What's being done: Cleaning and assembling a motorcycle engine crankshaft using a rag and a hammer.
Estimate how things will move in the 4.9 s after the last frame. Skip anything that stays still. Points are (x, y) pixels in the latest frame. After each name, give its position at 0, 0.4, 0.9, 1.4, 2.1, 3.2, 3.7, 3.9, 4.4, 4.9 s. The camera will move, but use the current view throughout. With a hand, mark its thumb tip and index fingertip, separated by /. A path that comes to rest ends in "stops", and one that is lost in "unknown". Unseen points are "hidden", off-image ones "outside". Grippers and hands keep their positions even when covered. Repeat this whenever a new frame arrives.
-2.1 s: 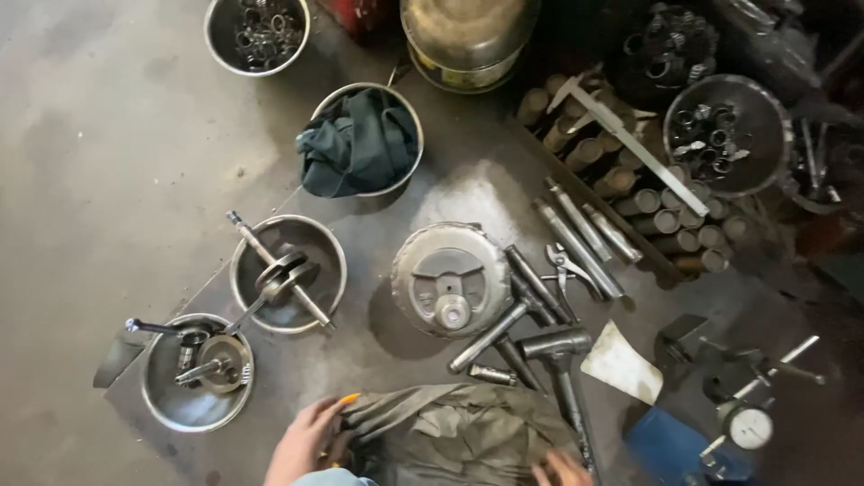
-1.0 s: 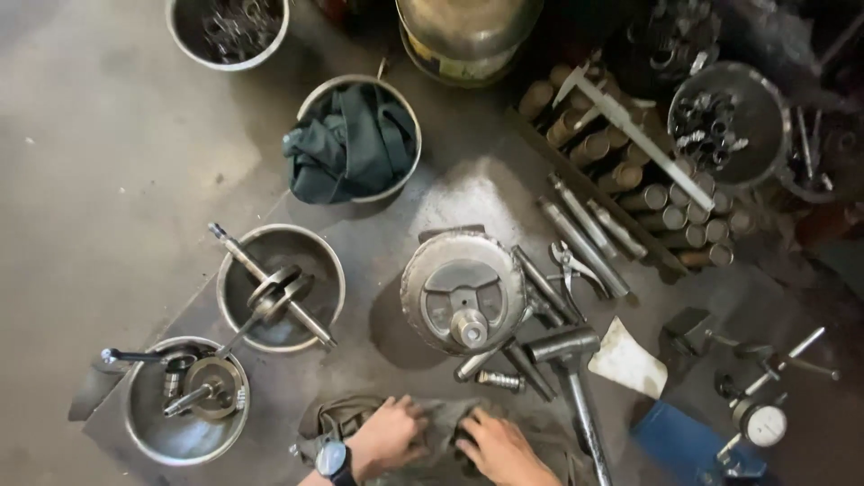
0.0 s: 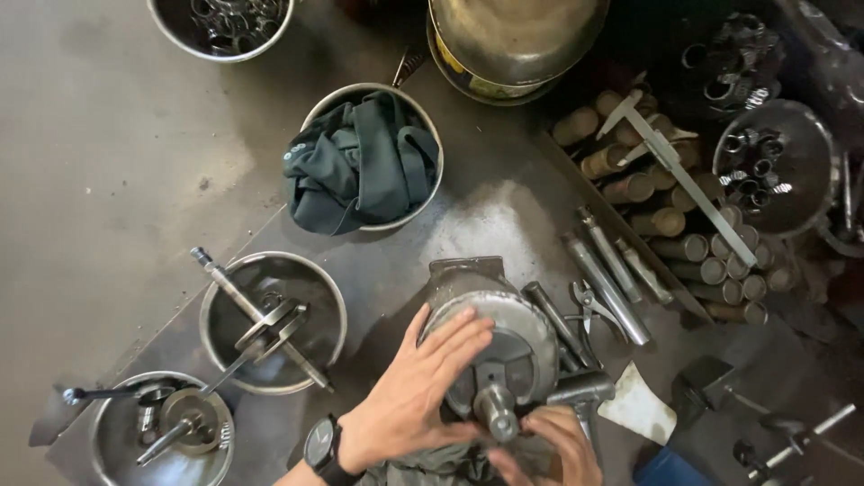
crankshaft half with crank pin: (491, 375) (491, 389) (492, 402) (496, 400) (513, 352) (480, 326) (491, 324) (495, 323) (495, 322) (503, 324)
steel hammer: (583, 398) (583, 398) (583, 398) (583, 398) (586, 394) (571, 369) (569, 374) (739, 446) (598, 392) (586, 398)
left hand: (473, 437)/(487, 332) (471, 435)/(492, 340) (461, 393)/(489, 354) (468, 406)/(493, 358) (509, 392)/(489, 321) (515, 345)/(523, 314) (516, 345)/(523, 315) (522, 343)/(527, 310) (520, 345)/(533, 313) (534, 351)/(542, 318)
right hand: (495, 447)/(534, 418) (524, 466)/(529, 455) (528, 478)/(528, 479) (526, 471)/(532, 463) (591, 405)/(609, 395) (574, 393)/(576, 378) (577, 397)/(589, 378) outside/(666, 437) (587, 415)/(605, 420) (580, 425)/(592, 420)

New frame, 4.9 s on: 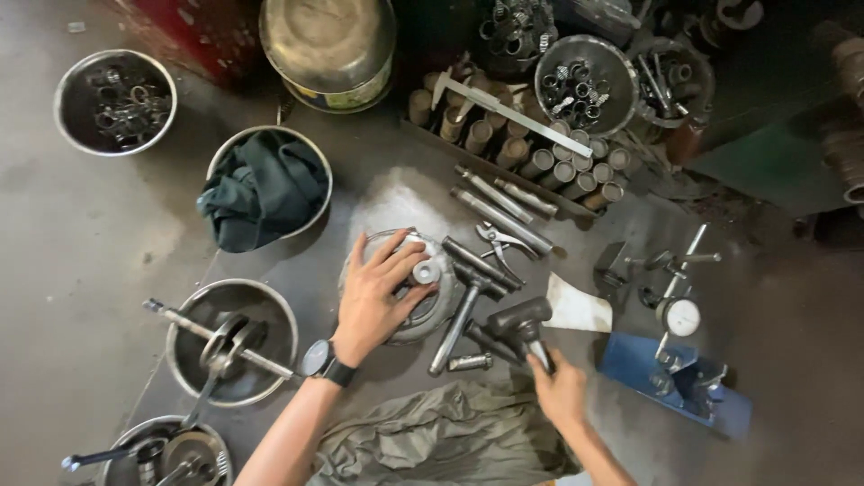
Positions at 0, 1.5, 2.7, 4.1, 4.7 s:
crankshaft half with crank pin: (402, 279) (403, 315) stops
steel hammer: (527, 331) (540, 376) stops
dark green rag: (263, 190) (358, 24) (569, 265) (502, 250) (528, 272)
left hand: (431, 289)/(426, 260) outside (535, 260)/(533, 252) (520, 193)/(534, 181) (549, 282)/(528, 213)
right hand: (531, 356)/(542, 349) (518, 230)/(509, 206) (640, 268)/(640, 254) (553, 306)/(551, 296) (595, 250)/(593, 251)

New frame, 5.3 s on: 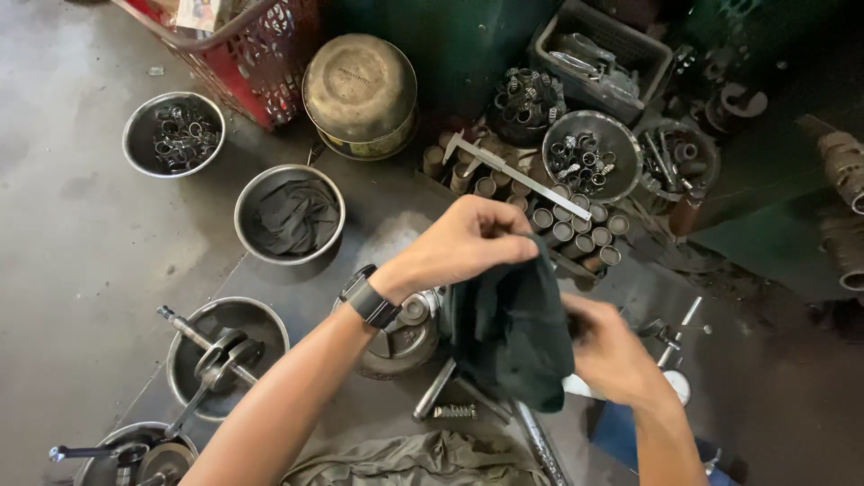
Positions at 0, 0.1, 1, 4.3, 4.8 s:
crankshaft half with crank pin: (397, 325) (397, 325) (374, 323) (391, 314) (391, 314)
dark green rag: (510, 324) (514, 331) (438, 313) hidden hidden
left hand: (532, 251)/(529, 256) (537, 266)/(531, 268) (391, 372)/(370, 301) (108, 408)/(78, 400) (92, 459)/(67, 462)
right hand: (545, 344)/(538, 306) (544, 347)/(535, 298) (407, 325)/(423, 315) unknown

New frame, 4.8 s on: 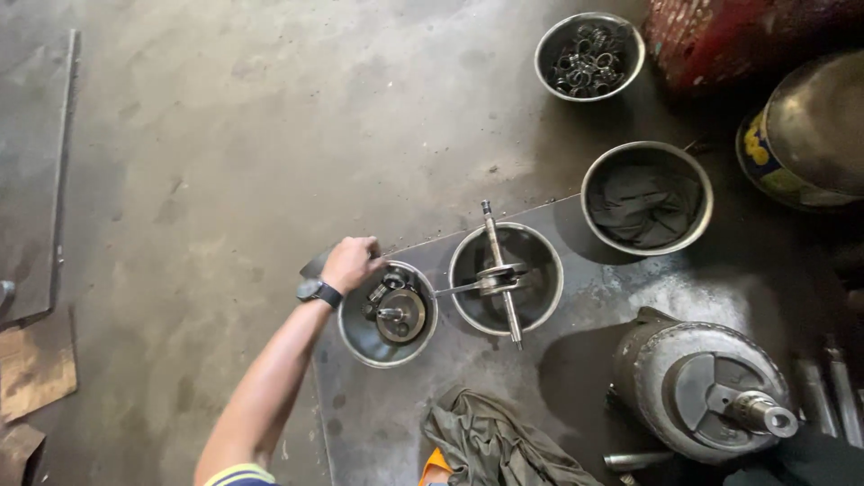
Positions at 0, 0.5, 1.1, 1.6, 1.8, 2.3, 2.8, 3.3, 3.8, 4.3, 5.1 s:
dark green rag: hidden outside outside outside outside outside (749, 463) outside outside (657, 178) (692, 195)
steel connecting rod: (375, 265) (510, 291) outside (843, 475) (855, 471) (816, 476) (773, 443) (651, 333) (545, 271) (555, 274) (771, 434)
left hand: (386, 262)/(373, 249) (520, 332)/(531, 327) outside outside outside outside (763, 452)/(773, 436) (646, 353)/(653, 339) (542, 288)/(549, 271) (554, 293)/(561, 279) (702, 408)/(725, 469)

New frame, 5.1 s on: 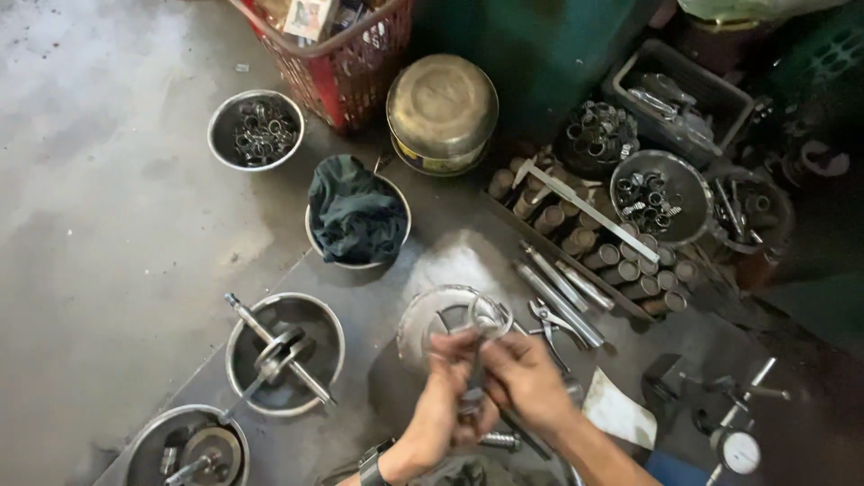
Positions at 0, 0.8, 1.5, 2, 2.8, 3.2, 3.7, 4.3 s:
crankshaft half with crank pin: (452, 327) (471, 340) (469, 338) (495, 317) (570, 439) (618, 464) (585, 415) (431, 333)
steel connecting rod: (479, 344) (513, 340) (508, 355) (543, 315) (576, 309) (592, 321) (611, 321) (462, 293)
left hand: (444, 357)/(485, 383) (498, 361)/(495, 304) (497, 361)/(491, 313) (476, 359)/(489, 310) (500, 418)/(524, 427) outside/(646, 450) (528, 364)/(547, 313) (375, 295)/(441, 288)
right hand: (489, 343)/(464, 336) (513, 351)/(510, 325) (518, 358)/(507, 323) (536, 341)/(546, 318) outside/(706, 403) outside/(716, 426) (827, 471)/(690, 407) (465, 286)/(450, 276)

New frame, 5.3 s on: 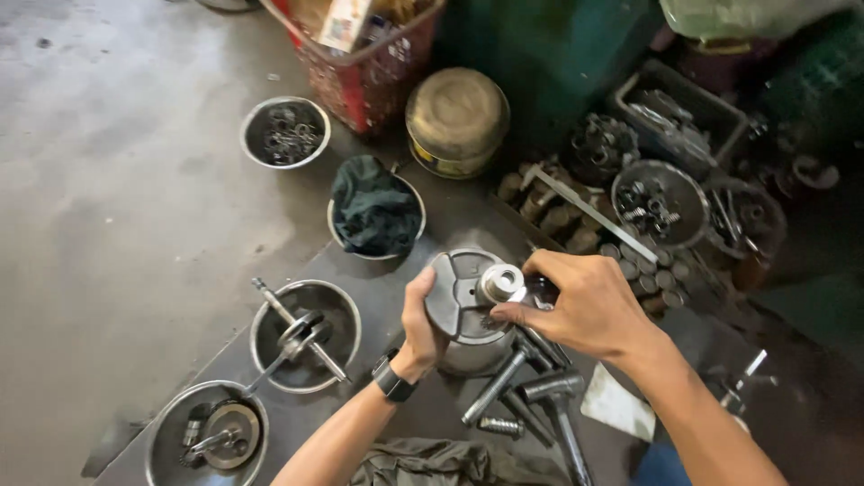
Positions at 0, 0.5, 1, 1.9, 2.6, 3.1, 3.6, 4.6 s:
crankshaft half with crank pin: (473, 297) (474, 314) (473, 317) (469, 322) stops
steel hammer: (560, 410) (560, 410) (560, 410) (580, 394) (646, 341) (592, 347) (566, 397) (549, 406)
steel connecting rod: (527, 289) (512, 315) (516, 311) (516, 311) (516, 311) (516, 311) (516, 311) (500, 328)
left hand: (420, 268)/(463, 259) (448, 308)/(449, 269) (493, 335)/(475, 276) (495, 338)/(488, 299) (491, 343)/(484, 303) (493, 346)/(490, 308) (496, 343)/(490, 306) (471, 322)/(463, 280)
right hand: (496, 316)/(529, 279) (487, 329)/(513, 305) (582, 340)/(586, 335) (575, 426)/(581, 406) (570, 362)/(564, 360) (584, 376)/(582, 391) (567, 427)/(586, 395) (480, 335)/(493, 294)

